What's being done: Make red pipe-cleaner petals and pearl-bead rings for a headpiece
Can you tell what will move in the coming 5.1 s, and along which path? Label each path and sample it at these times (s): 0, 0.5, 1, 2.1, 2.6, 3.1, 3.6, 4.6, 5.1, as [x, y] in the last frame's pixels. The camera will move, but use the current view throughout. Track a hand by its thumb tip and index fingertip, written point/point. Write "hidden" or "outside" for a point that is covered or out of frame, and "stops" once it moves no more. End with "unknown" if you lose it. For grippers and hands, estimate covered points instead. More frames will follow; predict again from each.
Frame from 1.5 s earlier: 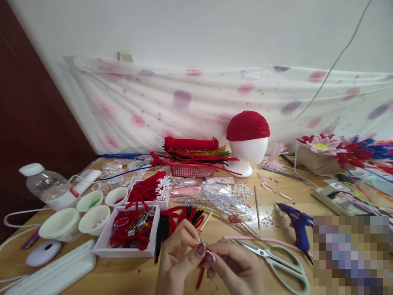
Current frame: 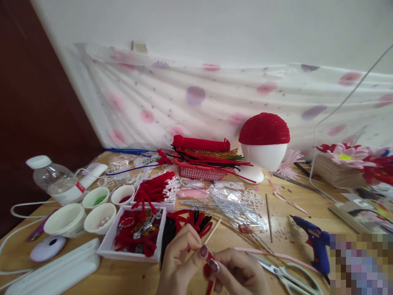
red pipe cleaner: [209, 256] [219, 255] [213, 276] [234, 268] [224, 263] [218, 263] [221, 257] [221, 259] [210, 258]
left hand: [205, 248]/[200, 267] [215, 250]/[220, 262] [210, 278]/[208, 289] [231, 256]/[219, 273] [221, 251]/[215, 269] [216, 261]/[212, 267] [215, 245]/[213, 265] [211, 248]/[210, 272] [204, 243]/[198, 267]

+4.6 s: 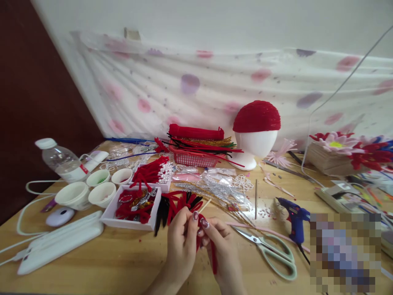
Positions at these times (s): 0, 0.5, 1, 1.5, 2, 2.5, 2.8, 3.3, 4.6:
red pipe cleaner: [201, 221] [192, 220] [195, 231] [197, 230] [195, 219] [189, 217] [189, 216] [195, 216] [195, 216]
left hand: [193, 213]/[192, 231] [188, 208]/[181, 226] [194, 220]/[181, 237] [197, 220]/[186, 237] [194, 215]/[187, 231] [185, 211]/[180, 228] [186, 207]/[180, 225] [194, 209]/[186, 227] [191, 212]/[188, 229]
right hand: [203, 221]/[200, 229] [193, 219]/[192, 226] [192, 231]/[195, 232] [195, 228]/[198, 232] [195, 220]/[196, 224] [190, 222]/[191, 227] [190, 218]/[190, 225] [194, 217]/[196, 225] [197, 218]/[197, 219]

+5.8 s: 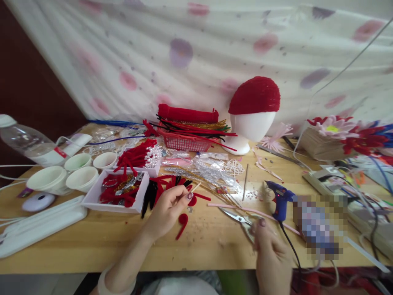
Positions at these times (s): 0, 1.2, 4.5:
red pipe cleaner: [195, 197] [187, 205] [192, 203]
blue hot glue gun: [281, 197] [281, 197] [298, 204]
left hand: [193, 194]/[185, 207] [183, 199]/[180, 210] [187, 198]/[177, 216]
right hand: [248, 218]/[247, 240] [212, 217]/[207, 219] [278, 196]/[276, 202]

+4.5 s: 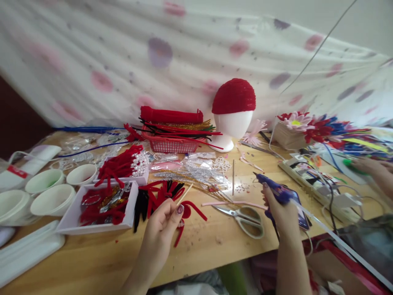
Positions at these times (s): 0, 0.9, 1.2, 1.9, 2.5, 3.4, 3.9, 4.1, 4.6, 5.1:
red pipe cleaner: [188, 208] [186, 220] [184, 222] [184, 216] [189, 214] [186, 213] [184, 213] [186, 211] [186, 210] [182, 212]
blue hot glue gun: [279, 193] [263, 188] stops
left hand: [183, 205]/[173, 224] [181, 210]/[175, 232] [178, 213]/[175, 235] [182, 206]/[176, 226] [188, 205]/[181, 225] [182, 206]/[180, 225] [178, 206]/[177, 226] [181, 205]/[180, 223] [181, 201]/[177, 220] [178, 201]/[174, 221]
right hand: [263, 187]/[261, 193] [198, 224]/[199, 242] [194, 223]/[196, 245] [188, 230]/[183, 239] [188, 224]/[190, 223] [183, 231]/[189, 219] [181, 227]/[187, 222] [182, 225]/[187, 217] [184, 222]/[190, 219] [185, 222]/[187, 225]

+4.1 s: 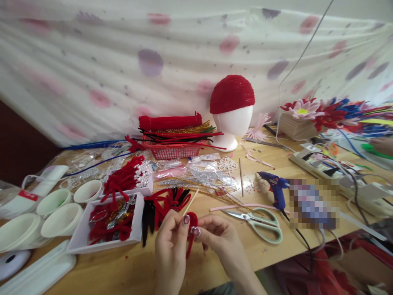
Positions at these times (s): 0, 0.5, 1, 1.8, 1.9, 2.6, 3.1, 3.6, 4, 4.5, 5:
red pipe cleaner: [192, 221] [192, 220] [188, 222] [189, 221] [189, 220] [191, 220] [196, 227] [198, 228] [197, 229] [192, 225] [184, 226]
left hand: [186, 215]/[187, 235] [185, 211]/[184, 231] [182, 211]/[180, 233] [184, 213]/[185, 232] [184, 212]/[186, 230] [183, 218]/[187, 229] [190, 218]/[194, 232] [193, 218]/[196, 234] [195, 228]/[197, 236] [192, 222]/[191, 235] [183, 219]/[185, 225]
right hand: [189, 238]/[194, 227] [190, 234]/[197, 229] [191, 235]/[195, 236] [190, 228]/[190, 228] [189, 227]/[190, 224] [193, 226]/[193, 227] [197, 232]/[199, 234] [200, 234]/[202, 235] [197, 234]/[201, 237] [196, 235]/[193, 232] [186, 238]/[186, 257]

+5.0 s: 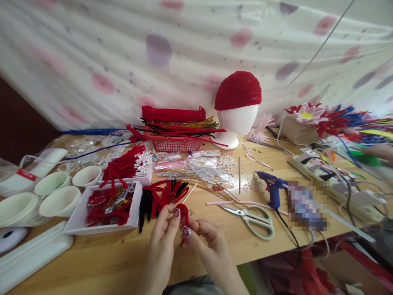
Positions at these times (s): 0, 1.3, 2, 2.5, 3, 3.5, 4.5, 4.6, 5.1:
red pipe cleaner: [182, 216] [156, 217] [154, 215] [178, 210] [192, 202] [187, 205] [187, 206] [188, 208] [196, 220]
long wooden stick: hidden hidden hidden [227, 206] [225, 228] [220, 229] [221, 233] [235, 225] [230, 213]
left hand: [182, 208]/[183, 215] [152, 208]/[155, 222] [150, 209]/[155, 222] [172, 203]/[178, 215] [186, 198]/[190, 205] [181, 198]/[184, 210] [183, 199]/[186, 210] [184, 201]/[187, 213] [192, 212]/[195, 227]
right hand: [184, 227]/[182, 244] [187, 200]/[188, 203] [189, 192]/[187, 197] [223, 206]/[224, 207] [196, 217]/[210, 219] [190, 218]/[206, 220] [194, 225]/[207, 227] [208, 214]/[214, 220] [197, 208]/[200, 215]

